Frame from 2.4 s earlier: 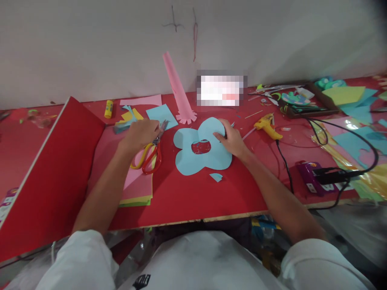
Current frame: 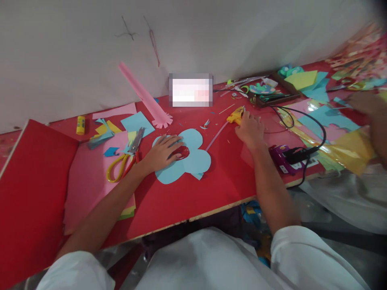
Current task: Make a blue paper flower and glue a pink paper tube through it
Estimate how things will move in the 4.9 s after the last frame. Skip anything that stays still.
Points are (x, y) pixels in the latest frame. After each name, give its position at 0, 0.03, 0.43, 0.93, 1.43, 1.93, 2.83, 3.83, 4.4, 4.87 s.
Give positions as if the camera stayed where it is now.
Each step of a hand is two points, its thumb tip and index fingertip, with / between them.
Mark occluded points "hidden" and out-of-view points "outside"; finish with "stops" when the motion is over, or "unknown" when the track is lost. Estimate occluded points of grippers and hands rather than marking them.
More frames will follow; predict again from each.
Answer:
yellow hot glue gun: (236, 117) (237, 117) (224, 119) (213, 123) (207, 129) (200, 135) (195, 140) stops
left hand: (180, 154)/(184, 144) (180, 154)/(184, 144) (180, 154)/(184, 144) (180, 154)/(185, 145) (174, 145)/(174, 139) (173, 143)/(167, 137) (169, 137)/(166, 134) (174, 140)/(177, 140) stops
right hand: (238, 125)/(243, 115) (238, 125)/(242, 114) (226, 119)/(230, 113) (210, 131)/(212, 124) unknown

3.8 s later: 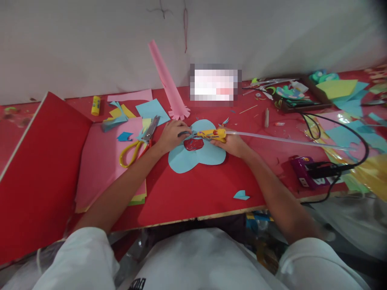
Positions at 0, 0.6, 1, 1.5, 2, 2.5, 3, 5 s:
yellow hot glue gun: (213, 135) (211, 136) (213, 135) (217, 132) (221, 133) (224, 133) (224, 134) (225, 141)
right hand: (209, 142)/(212, 138) (206, 142)/(210, 140) (209, 141)/(211, 138) (213, 140)/(215, 138) (217, 139)/(219, 140) (219, 141)/(219, 139) (220, 140)/(219, 138) (221, 147)/(223, 147)

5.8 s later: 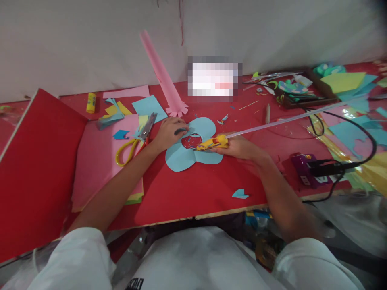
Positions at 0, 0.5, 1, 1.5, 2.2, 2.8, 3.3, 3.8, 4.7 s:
yellow hot glue gun: (214, 143) (210, 146) (205, 146) (200, 147) (198, 146) (197, 144) (196, 143) (199, 138) (202, 134)
right hand: (210, 151)/(207, 146) (206, 152)/(209, 150) (201, 152)/(211, 151) (196, 153)/(206, 150) (194, 152)/(203, 149) (193, 149)/(200, 146) (191, 149)/(198, 145) (192, 143)/(199, 144) (194, 138)/(202, 146)

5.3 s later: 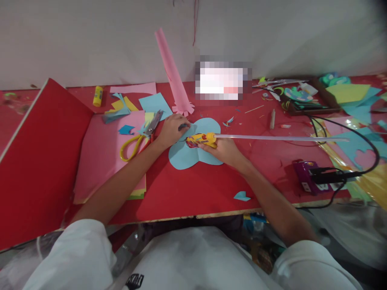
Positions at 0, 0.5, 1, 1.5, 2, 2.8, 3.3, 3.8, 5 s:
yellow hot glue gun: (204, 139) (204, 139) (205, 136) (207, 134) (212, 131) (213, 132) (210, 132) (206, 136) (204, 139)
right hand: (198, 144)/(202, 144) (198, 143)/(202, 142) (199, 140)/(204, 142) (200, 138)/(207, 142) (206, 137)/(214, 143) (207, 137)/(212, 141) (203, 137)/(209, 141) (199, 140)/(203, 140) (198, 144)/(202, 141)

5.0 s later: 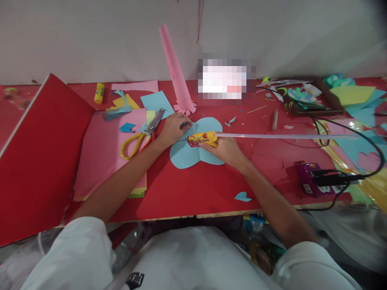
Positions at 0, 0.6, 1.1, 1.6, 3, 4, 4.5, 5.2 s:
yellow hot glue gun: (206, 139) (215, 130) (215, 129) (216, 129) hidden (238, 118) stops
pink paper tube with fringed base: (176, 72) (176, 72) (176, 72) (176, 72) (176, 72) (176, 72) (176, 72) (186, 75)
left hand: (189, 126)/(191, 126) (188, 126)/(191, 126) (187, 124)/(189, 123) (187, 124)/(189, 123) (186, 123)/(189, 124) (187, 124)/(189, 124) (179, 117)/(183, 113) (194, 82)/(185, 72)
right hand: (199, 143)/(203, 141) (205, 134)/(215, 144) unknown

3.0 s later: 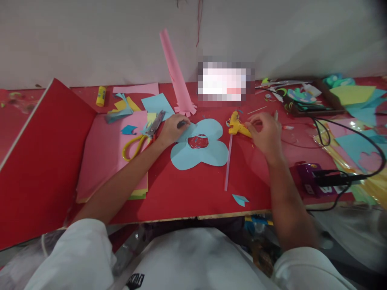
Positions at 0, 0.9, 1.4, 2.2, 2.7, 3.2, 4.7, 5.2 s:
pink paper tube with fringed base: (177, 75) (177, 75) (177, 75) (186, 77) (184, 78) (184, 80) (178, 78) (181, 84)
left hand: (187, 125)/(189, 126) (187, 126)/(189, 126) (179, 119)/(183, 115) (194, 84)/(185, 74) (191, 92)/(184, 78) (191, 84)/(185, 78) (186, 82)/(178, 62) unknown

